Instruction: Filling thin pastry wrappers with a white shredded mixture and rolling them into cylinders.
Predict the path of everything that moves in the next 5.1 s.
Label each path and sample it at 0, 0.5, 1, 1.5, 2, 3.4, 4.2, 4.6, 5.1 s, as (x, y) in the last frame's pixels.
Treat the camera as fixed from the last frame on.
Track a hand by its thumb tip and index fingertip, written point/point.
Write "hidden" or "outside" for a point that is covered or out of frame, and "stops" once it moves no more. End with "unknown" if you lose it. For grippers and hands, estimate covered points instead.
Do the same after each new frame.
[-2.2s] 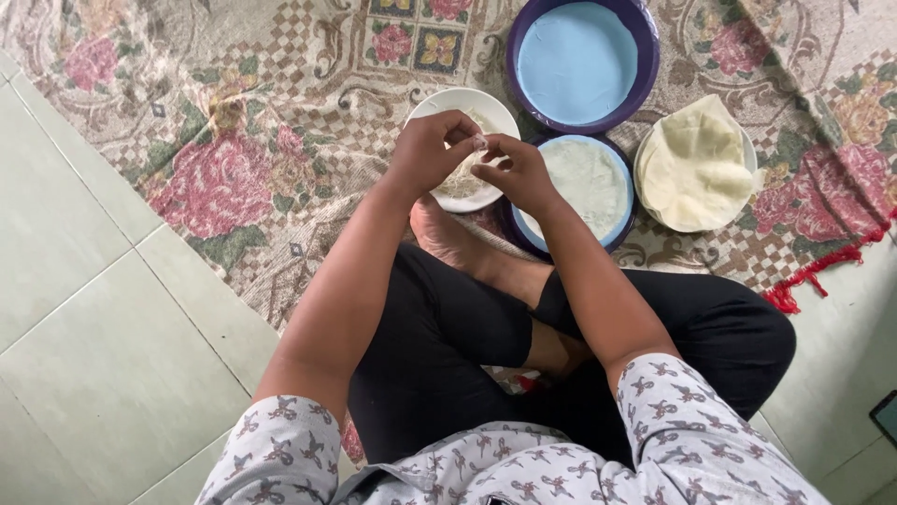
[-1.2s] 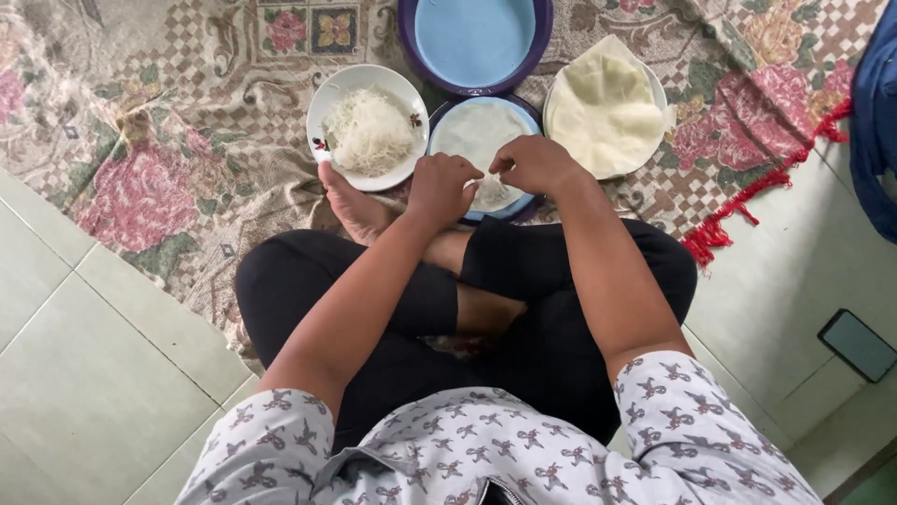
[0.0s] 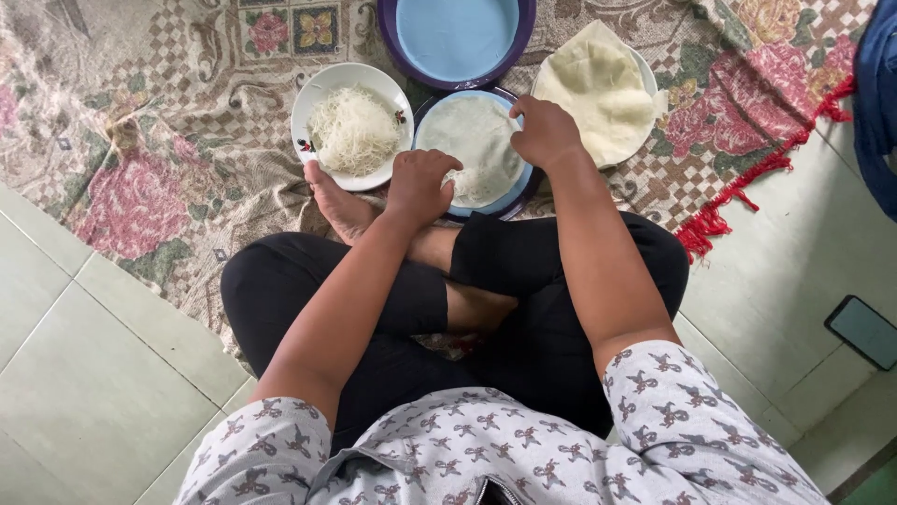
left hand: (451, 185)/(457, 167) (465, 204)/(475, 181) (464, 192)/(474, 163) (475, 209)/(495, 171) (469, 198)/(477, 180) (464, 186)/(458, 178) (465, 194)/(464, 164) (466, 194)/(464, 165) (433, 166)/(426, 139)
right hand: (519, 138)/(513, 119) (518, 138)/(523, 115) (508, 141)/(504, 103) (493, 141)/(486, 105) (498, 140)/(490, 106) (487, 196)/(477, 121) (490, 194)/(479, 121) (479, 184)/(478, 123) (479, 186)/(479, 121)

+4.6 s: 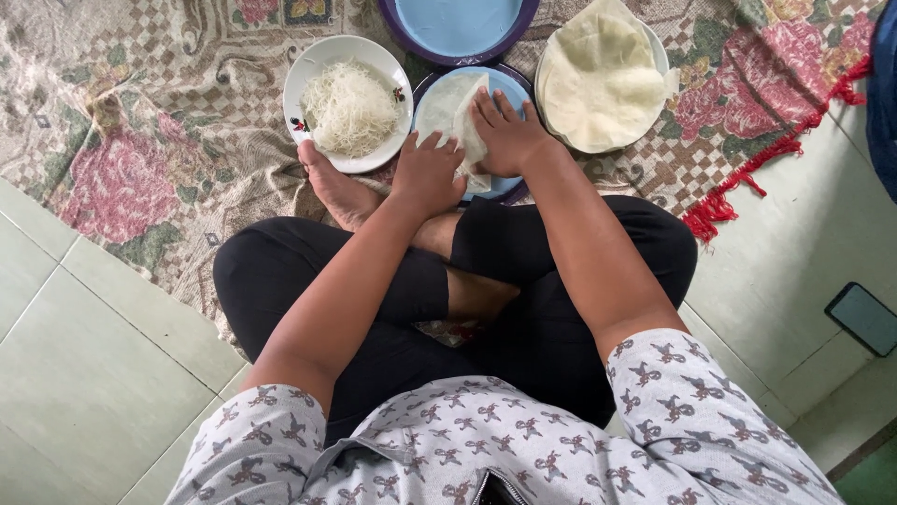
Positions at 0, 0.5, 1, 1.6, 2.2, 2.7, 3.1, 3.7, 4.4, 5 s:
left hand: (462, 179)/(459, 148) (428, 149)/(420, 121) (428, 147)/(429, 132) (436, 145)/(445, 121) (444, 160)/(458, 132) (446, 163)/(463, 129) (448, 165)/(464, 130) (450, 172)/(466, 128) (452, 170)/(457, 115) (444, 169)/(458, 157)
right hand: (476, 168)/(474, 104) (476, 170)/(475, 102) (468, 169)/(474, 106) (467, 167)/(470, 102) (472, 146)/(465, 90) (483, 142)/(486, 147) (474, 140)/(487, 149) (467, 141)/(486, 146) (474, 132)/(485, 138) (476, 132)/(484, 141)

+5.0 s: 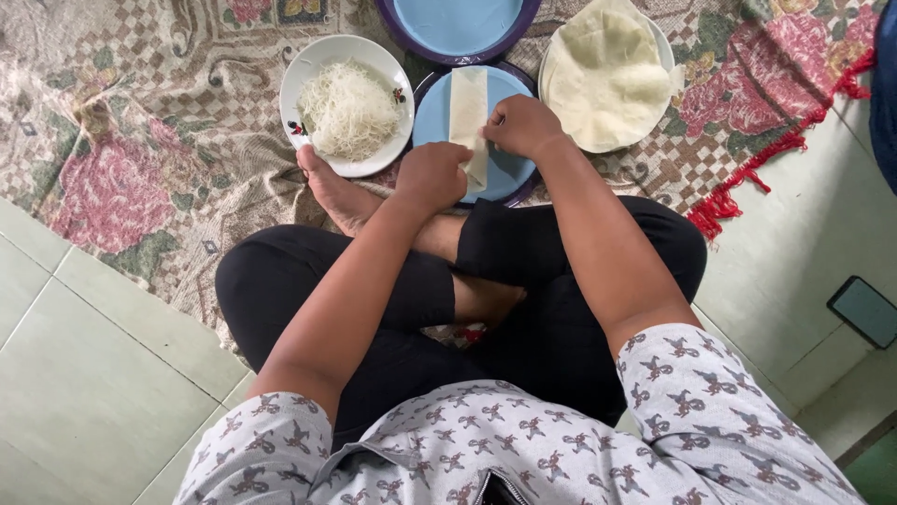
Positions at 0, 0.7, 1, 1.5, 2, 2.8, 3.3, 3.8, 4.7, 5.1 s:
left hand: (456, 169)/(470, 156) (456, 190)/(474, 166) (452, 197)/(473, 162) (450, 203)/(476, 165) (456, 206)/(458, 196) (447, 204)/(473, 163) (444, 208)/(471, 164) (447, 202)/(473, 162) (457, 185)/(478, 159) (460, 182)/(476, 155)
right hand: (488, 130)/(495, 139) (485, 130)/(493, 136) (485, 120)/(485, 104) (496, 148)/(449, 119) (500, 155)/(450, 135) (479, 151)/(445, 107) (479, 151)/(441, 97) (505, 110)/(455, 73) (509, 128)/(479, 124) (497, 142)/(485, 143)

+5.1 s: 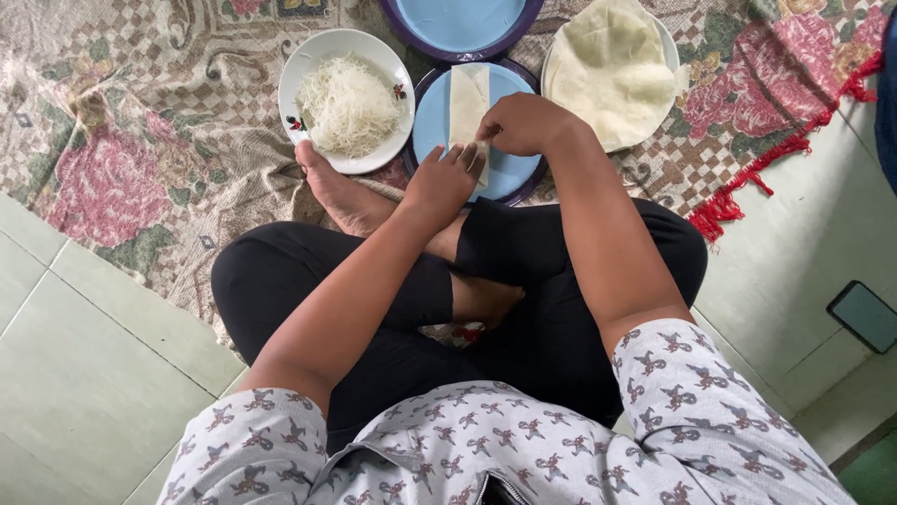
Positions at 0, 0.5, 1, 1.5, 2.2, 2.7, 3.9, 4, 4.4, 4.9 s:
left hand: (461, 180)/(477, 153) (469, 183)/(478, 168) (467, 208)/(483, 177) (480, 179)/(484, 171) (468, 153)/(465, 151) (457, 164)/(460, 151) (450, 148)/(447, 145) (450, 149)/(446, 143) (452, 153)/(449, 133) (459, 163)/(463, 146)
right hand: (499, 141)/(487, 142) (500, 140)/(487, 140) (515, 143)/(500, 149) (526, 149)/(503, 151) (488, 163)/(492, 150) (480, 156)/(485, 150) (481, 143)/(495, 148) (477, 138)/(503, 154) (479, 139)/(496, 145) (484, 134)/(502, 120)

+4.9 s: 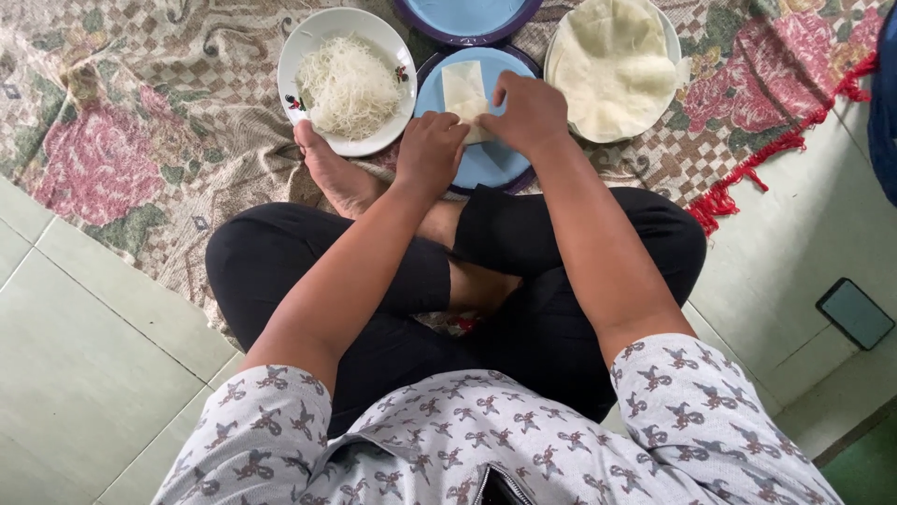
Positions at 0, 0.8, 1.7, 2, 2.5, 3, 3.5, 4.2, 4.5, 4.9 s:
left hand: (460, 147)/(465, 129) (457, 149)/(464, 124) (460, 140)/(461, 122) (454, 139)/(457, 118) (455, 134)/(453, 113) (450, 125)/(447, 111) (447, 116)/(444, 114) (445, 115)/(442, 124) (448, 122)/(441, 105) (451, 134)/(460, 115)
right hand: (486, 119)/(505, 106) (488, 138)/(476, 121) (488, 135)/(479, 118) (493, 133)/(481, 111) (495, 128)/(484, 107) (489, 111)/(487, 98) (486, 99)/(487, 101) stops

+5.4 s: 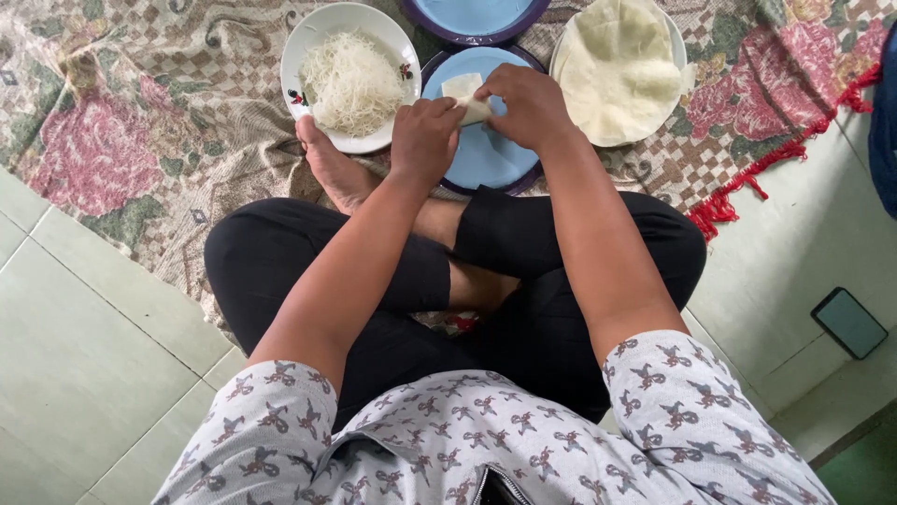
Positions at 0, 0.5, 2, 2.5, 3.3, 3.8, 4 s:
thin pastry wrapper: (468, 101) (468, 103) (466, 106) (471, 107) (470, 110) (489, 72) (494, 86)
left hand: (454, 129)/(462, 107) (454, 126)/(458, 102) (448, 109)/(443, 110) (462, 132)/(464, 101) (451, 128)/(461, 98) (472, 101)/(471, 49) (470, 115)/(470, 71)
right hand: (494, 118)/(482, 99) (489, 114)/(480, 98) (481, 101)/(478, 87) (481, 101)/(478, 87) (479, 119)/(473, 102) (502, 96)/(503, 58) (510, 109)/(512, 75)

